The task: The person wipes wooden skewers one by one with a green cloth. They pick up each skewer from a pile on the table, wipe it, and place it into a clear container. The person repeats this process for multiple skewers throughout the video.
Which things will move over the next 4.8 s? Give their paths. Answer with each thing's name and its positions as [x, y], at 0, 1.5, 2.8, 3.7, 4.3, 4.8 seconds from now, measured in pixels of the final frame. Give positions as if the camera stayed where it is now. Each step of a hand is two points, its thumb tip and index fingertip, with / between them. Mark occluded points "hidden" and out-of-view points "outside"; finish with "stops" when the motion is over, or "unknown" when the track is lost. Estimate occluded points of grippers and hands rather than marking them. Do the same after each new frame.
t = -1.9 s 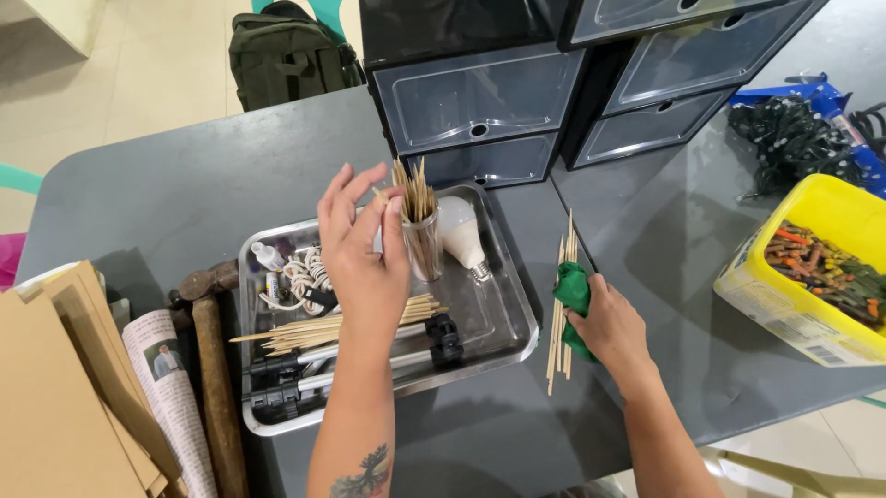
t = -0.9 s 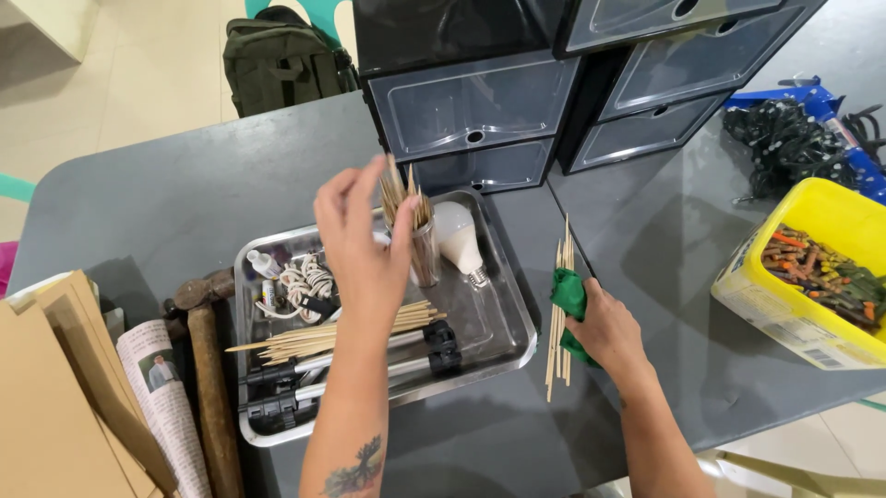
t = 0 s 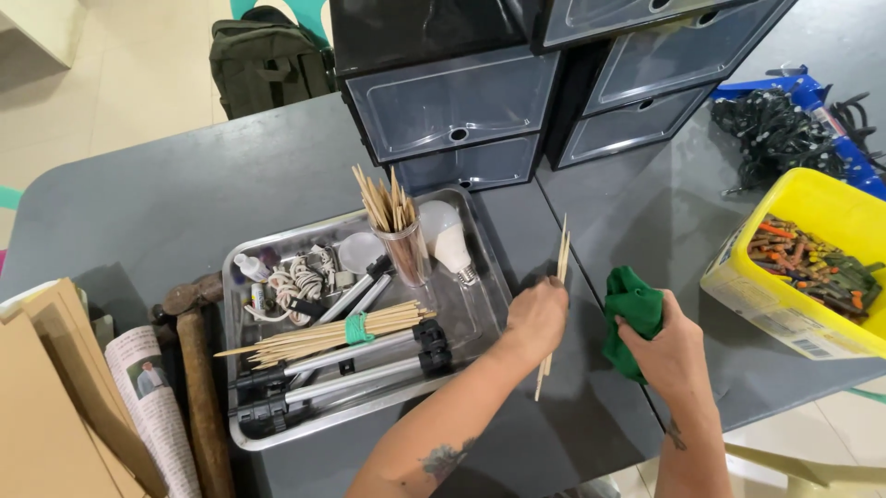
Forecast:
green cloth: [630, 315] [630, 282] [594, 304] [653, 293] [694, 295] [690, 300]
wooden skewer: [562, 270] [557, 304] [380, 289] [380, 197] hidden hidden
left hand: [555, 305]/[552, 293] [564, 337]/[565, 317] [406, 266]/[405, 250] [395, 207]/[387, 205] [534, 321]/[528, 314] [567, 337]/[560, 335]
right hand: [618, 319]/[641, 294] [622, 301]/[644, 285] [574, 325]/[582, 320] [637, 313]/[656, 301] [666, 306]/[700, 291] [669, 315]/[698, 304]

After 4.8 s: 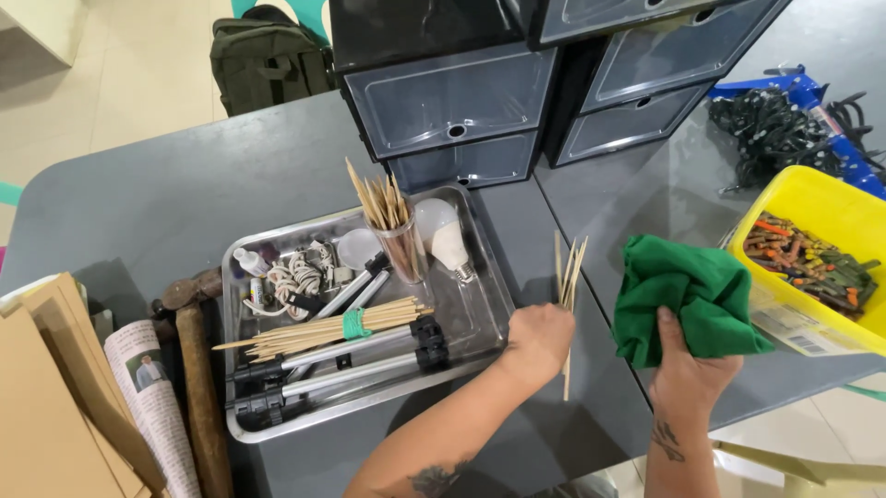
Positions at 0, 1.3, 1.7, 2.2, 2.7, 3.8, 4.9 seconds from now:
green cloth: [682, 297] [777, 294] [599, 301] [537, 330] [587, 310] [675, 307] [713, 305]
wooden skewer: [568, 288] [576, 274] [615, 271] [457, 290] [317, 229] hidden hidden
left hand: [562, 335]/[556, 333] [530, 337]/[535, 299] [542, 327]/[538, 318] [393, 268]/[411, 270] [296, 227]/[302, 202] [400, 259]/[375, 252] [578, 319]/[585, 302]
right hand: [662, 312]/[691, 301] [801, 307]/[819, 284] [608, 300]/[612, 285] [535, 336]/[542, 320] [585, 311]/[591, 304] [672, 303]/[697, 290] [707, 306]/[732, 292]

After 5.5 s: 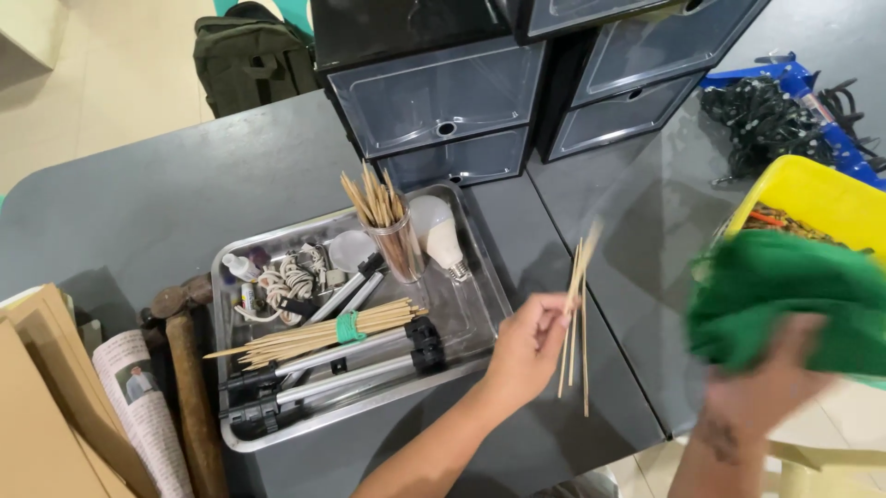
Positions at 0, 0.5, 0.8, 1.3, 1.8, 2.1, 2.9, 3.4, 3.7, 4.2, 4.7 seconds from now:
green cloth: [786, 297] [559, 317] [560, 306] [600, 304] [647, 296] [703, 294] [720, 293] [717, 287] [690, 284] [562, 321] [688, 283]
wooden skewer: [581, 270] [524, 252] [422, 282] [366, 203] hidden hidden hidden hidden hidden hidden hidden
wooden skewer: hidden hidden hidden hidden hidden [574, 301] [631, 273] [627, 324] [588, 252] [532, 236] [206, 232]
left hand: [567, 319]/[571, 306] [530, 296]/[534, 293] [415, 282]/[416, 277] [374, 220]/[371, 212] [443, 276]/[438, 270] [592, 363]/[592, 336] [575, 336]/[586, 304] [571, 354]/[592, 334] [566, 338]/[581, 298] [527, 300]/[528, 288] [343, 234]/[337, 227]
right hand: [796, 312]/[818, 282] [540, 330]/[559, 307] [555, 320]/[571, 306] [589, 316]/[602, 306] [633, 305]/[651, 294] [684, 300]/[711, 298] [705, 300]/[745, 282] [730, 280]/[741, 267] [730, 287]/[734, 257] [553, 332]/[560, 316] [676, 294]/[713, 273]

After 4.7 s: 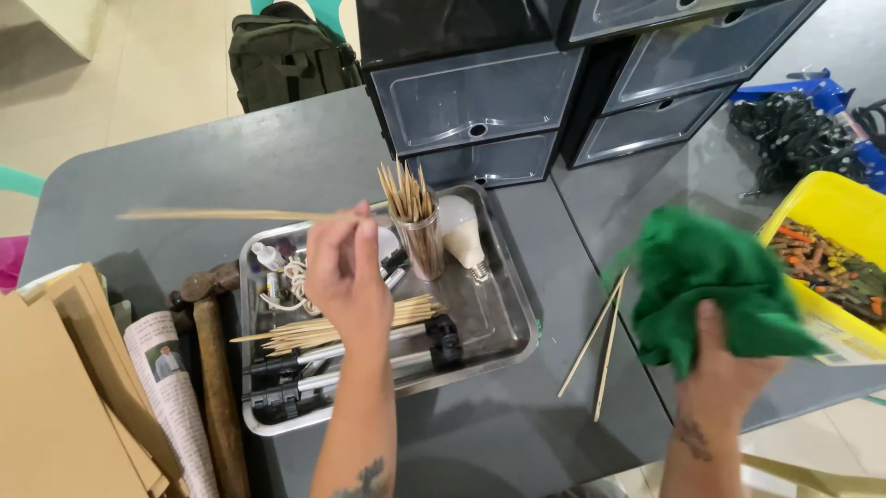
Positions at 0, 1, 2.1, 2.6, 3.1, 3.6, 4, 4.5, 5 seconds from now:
green cloth: [710, 290] [659, 300] [735, 302] [767, 299] [723, 283] [784, 298] [596, 297] [553, 348] [611, 318]
wooden skewer: [242, 214] [399, 189] hidden hidden hidden hidden hidden hidden hidden
pair of wooden skewers: [599, 339] [599, 339] [607, 305] [623, 267] [617, 319] [604, 269] [628, 271] [539, 275] [278, 222]
left hand: [371, 224]/[366, 217] [410, 205]/[393, 202] [571, 345]/[576, 317] [582, 332]/[592, 318] [578, 350]/[587, 344] [552, 319]/[556, 309] [564, 325]/[568, 319] [545, 296]/[553, 286] [268, 230]/[261, 209]
right hand: [698, 301]/[735, 281] [651, 314]/[673, 292] [727, 312]/[757, 301] [785, 317]/[797, 303] [729, 273]/[750, 254] [825, 325]/[836, 286] [616, 309]/[616, 294] [532, 338]/[538, 321] [607, 316]/[610, 312]

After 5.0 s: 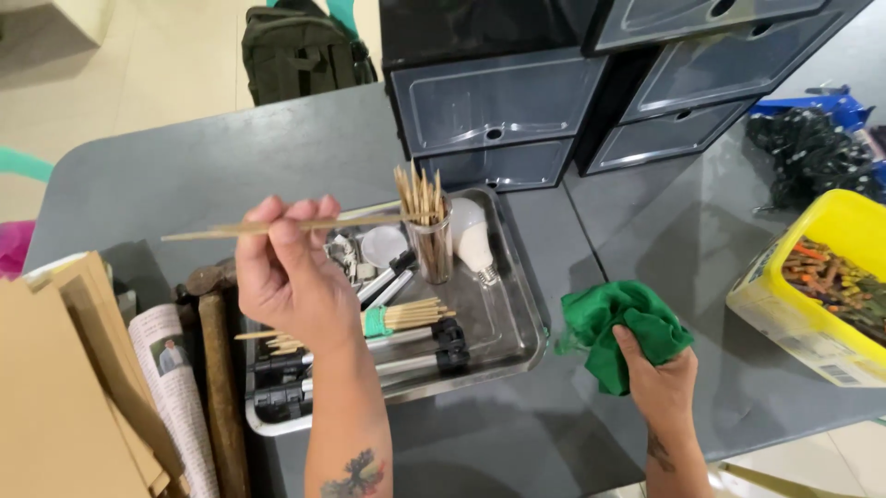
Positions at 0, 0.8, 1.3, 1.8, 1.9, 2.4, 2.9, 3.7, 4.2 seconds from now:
green cloth: [623, 328] [627, 323] [623, 324] [619, 320] [617, 318] [614, 320] [594, 315] stops
clear cylindrical skewer container: [432, 249] [432, 249] [432, 249] [432, 249] [432, 249] [432, 249] [432, 249] [422, 246] [395, 259]
pair of wooden skewers: [298, 225] [417, 192] hidden hidden hidden hidden hidden hidden hidden
left hand: [280, 228]/[274, 206] [427, 200]/[421, 181] [409, 185]/[402, 155] [418, 204]/[408, 160] [417, 201]/[412, 161] [385, 198]/[370, 159] [396, 189]/[415, 176] [448, 254]/[418, 224] [421, 265]/[386, 233]
right hand: [620, 326]/[623, 321] [623, 325]/[629, 319] [620, 324]/[627, 316] [616, 319]/[620, 313] [615, 318]/[619, 313] [613, 317]/[616, 308] [594, 312]/[596, 306] stops

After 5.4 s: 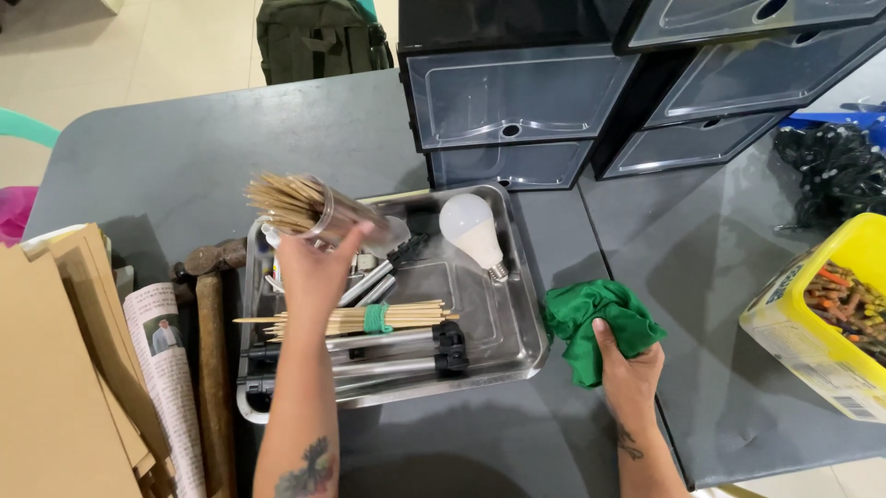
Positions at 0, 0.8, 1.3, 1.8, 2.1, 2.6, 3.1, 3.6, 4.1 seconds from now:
clear cylindrical skewer container: [349, 221] [393, 225] [359, 217] stops
skewer bundle with green band: [356, 321] [356, 321] [356, 321] [356, 321] [356, 321] [360, 313] [340, 282] [335, 255] [337, 256]
round translucent plastic lid: [390, 232] [405, 256] [396, 232] [406, 243] stops
silver tripod legs with black tips: [367, 286] [367, 286] [367, 286] [367, 286] [367, 286] [367, 286] [367, 286] [367, 286] [361, 319]
left hand: [371, 227]/[343, 208] [406, 230]/[381, 203] [378, 216]/[337, 190] [379, 220]/[297, 161] [350, 258]/[309, 213] [359, 343]/[364, 294] [339, 301]/[345, 273] [339, 269]/[334, 239] [376, 349]/[373, 310]

